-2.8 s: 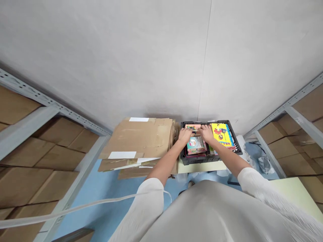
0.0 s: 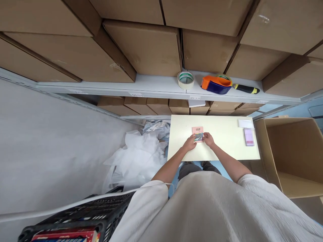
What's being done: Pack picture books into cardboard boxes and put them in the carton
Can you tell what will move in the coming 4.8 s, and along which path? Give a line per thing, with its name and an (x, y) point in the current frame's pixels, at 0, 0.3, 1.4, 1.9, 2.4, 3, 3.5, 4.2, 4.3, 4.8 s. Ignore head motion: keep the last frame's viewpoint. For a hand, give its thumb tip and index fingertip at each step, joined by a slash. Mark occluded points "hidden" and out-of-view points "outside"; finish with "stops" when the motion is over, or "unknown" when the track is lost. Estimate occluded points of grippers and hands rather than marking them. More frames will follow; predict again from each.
small peach-pink picture book: (197, 134) (198, 135) (187, 136) (192, 135) (182, 136) (182, 133) (180, 126) (177, 125) stops
left hand: (195, 143)/(197, 137) (196, 145)/(198, 137) (184, 142)/(183, 135) (188, 139)/(190, 135) unknown
right hand: (203, 138)/(202, 134) (202, 137)/(203, 133) (193, 138)/(193, 137) (195, 135)/(195, 135) (185, 139)/(184, 138) (186, 148)/(182, 141) (183, 143)/(180, 134) (194, 137)/(192, 131) (205, 132)/(202, 127) (246, 95)/(246, 89)

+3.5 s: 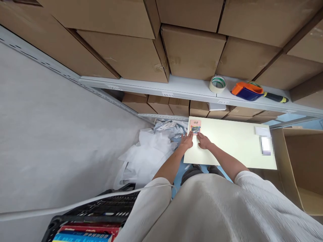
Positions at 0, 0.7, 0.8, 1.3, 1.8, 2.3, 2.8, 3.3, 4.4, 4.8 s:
black and yellow utility knife: (276, 97) (276, 97) (276, 97) (271, 97) (277, 99) (256, 145) (256, 143) (257, 147) stops
orange and blue tape dispenser: (248, 91) (248, 91) (248, 91) (248, 91) (248, 91) (248, 91) (248, 91) (248, 91) (250, 138) (245, 144)
left hand: (193, 142)/(194, 133) (198, 140)/(202, 134) (201, 141)/(205, 135) (214, 148)/(217, 144) (224, 155)/(227, 150) (231, 159)/(233, 155) (228, 161)/(230, 157) (224, 155)/(228, 151) (222, 158)/(225, 155) (222, 160)/(225, 157)
right hand: (199, 144)/(196, 135) (213, 139)/(210, 133) (225, 136)/(222, 130) (272, 102)/(272, 97) (275, 107)/(276, 102) (255, 149)/(255, 148) (254, 147)/(254, 144) (258, 110)/(257, 101) (250, 144)/(250, 142) (246, 151)/(245, 149)

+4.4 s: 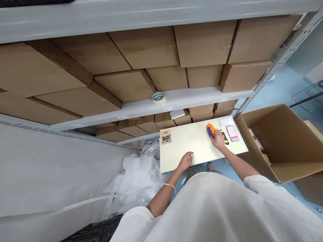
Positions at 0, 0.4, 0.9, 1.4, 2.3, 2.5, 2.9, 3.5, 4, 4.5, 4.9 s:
orange and blue tape dispenser: (212, 131) (216, 138) (217, 137) (218, 140) stops
white foam wrapping sheet: hidden hidden hidden hidden hidden hidden (148, 176) (129, 172) (170, 149) (180, 141) (176, 140)
left hand: (191, 158)/(194, 154) (193, 160)/(196, 156) (191, 159)/(193, 154) (167, 198)/(167, 190) (151, 204)/(150, 197) (150, 192)/(149, 186) (152, 184)/(151, 180) (132, 184)/(127, 175) (153, 168)/(155, 164) (165, 151)/(163, 147) (166, 154)/(167, 149)
right hand: (212, 136)/(213, 135) (216, 144)/(216, 143) (210, 141)/(209, 140) (179, 167)/(178, 167) (156, 177)/(154, 176) (154, 169)/(153, 169) (152, 167)/(152, 168) (145, 171)/(136, 173) (180, 153)/(174, 148) (201, 144)/(197, 136) (204, 146)/(200, 139)

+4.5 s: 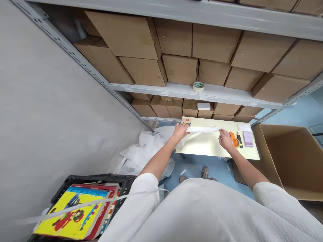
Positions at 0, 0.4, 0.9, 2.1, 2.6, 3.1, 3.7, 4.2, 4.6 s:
small peach-pink picture book: (187, 122) (187, 122) (187, 122) (187, 122) (186, 124) (186, 123) (205, 139) stops
white foam wrapping sheet: (198, 130) (194, 129) (191, 138) (189, 141) (193, 142) stops
left hand: (188, 132)/(188, 128) (187, 135)/(189, 132) (188, 146)/(188, 143) (186, 149)/(191, 143) (187, 151)/(190, 142) (189, 151)/(191, 143) (194, 146)/(195, 141) (203, 151)/(205, 143) (203, 148)/(204, 141)
right hand: (220, 136)/(218, 129) (220, 140)/(218, 133) (213, 144)/(211, 142) (196, 133)/(196, 132) (187, 128)/(192, 127) (188, 124)/(189, 125) (210, 142)/(209, 143) (214, 143)/(217, 143) (213, 144)/(213, 143)

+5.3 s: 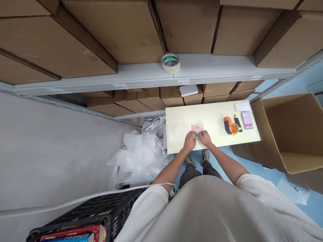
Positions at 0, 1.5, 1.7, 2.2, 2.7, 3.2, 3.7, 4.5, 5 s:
black and yellow utility knife: (238, 123) (238, 123) (238, 123) (238, 123) (238, 123) (236, 122) (236, 114) (199, 131) (193, 127)
left hand: (193, 139)/(197, 131) (189, 135)/(188, 130) (192, 139)/(192, 132) (201, 138)/(203, 133) (204, 137)/(207, 132) (202, 139)/(203, 135) (200, 138)/(202, 135) (185, 137)/(187, 133) (186, 133)/(188, 125)
right hand: (200, 134)/(199, 135) (195, 141)/(191, 138) (195, 141)/(192, 138) (208, 137)/(205, 134) (241, 126)/(239, 124) (234, 123)/(237, 122) (236, 110)/(235, 110) (198, 130)/(200, 134) (193, 129)/(193, 129)

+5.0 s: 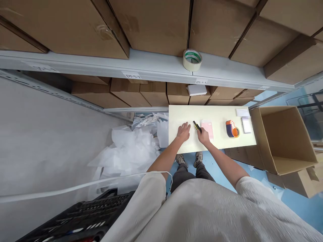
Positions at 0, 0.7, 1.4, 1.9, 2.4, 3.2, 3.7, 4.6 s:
black and yellow utility knife: (198, 128) (194, 129) (196, 140) (196, 147) (198, 155) (214, 134) (248, 100) (251, 75)
left hand: (189, 133)/(191, 126) (191, 131)/(191, 122) (190, 136)/(192, 132) (186, 142)/(190, 136) (187, 150)/(190, 141) (186, 143)/(187, 142) (187, 141)/(186, 140) (188, 140)/(187, 139)
right hand: (198, 130)/(198, 130) (194, 132)/(195, 132) (195, 144)/(196, 144) (196, 151)/(197, 150) (199, 159)/(199, 158) (213, 136)/(211, 133) (250, 104)/(243, 99) (219, 112)/(213, 110)

